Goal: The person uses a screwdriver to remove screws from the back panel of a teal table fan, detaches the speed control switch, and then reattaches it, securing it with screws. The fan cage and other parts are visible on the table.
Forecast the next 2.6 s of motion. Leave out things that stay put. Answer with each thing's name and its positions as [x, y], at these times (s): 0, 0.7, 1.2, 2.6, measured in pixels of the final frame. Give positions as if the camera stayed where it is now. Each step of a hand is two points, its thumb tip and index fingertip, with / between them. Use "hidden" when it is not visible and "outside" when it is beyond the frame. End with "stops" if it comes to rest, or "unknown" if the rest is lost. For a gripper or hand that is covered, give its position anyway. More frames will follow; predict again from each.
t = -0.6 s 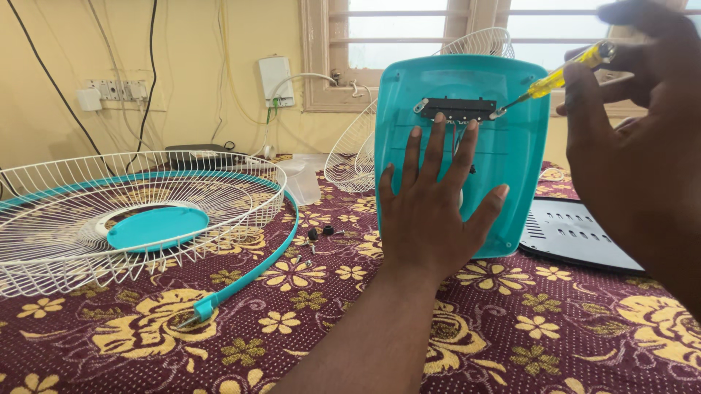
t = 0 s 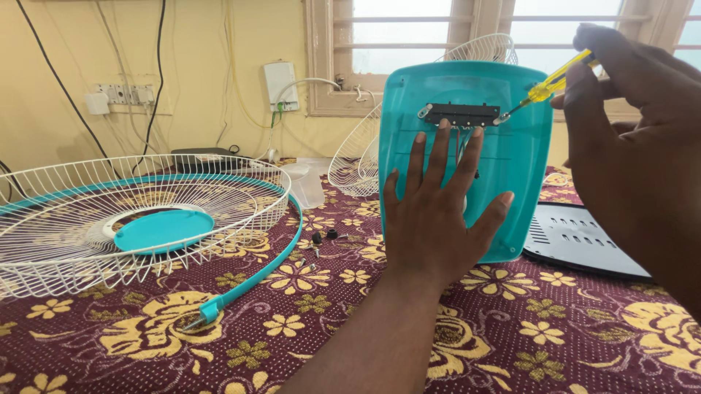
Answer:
left hand: [508, 199]/[475, 130] [495, 190]/[459, 124] [479, 179]/[432, 122] [478, 176]/[429, 123]
right hand: [573, 77]/[586, 29] [570, 84]/[600, 47] [575, 80]/[588, 49] [561, 86]/[575, 73]

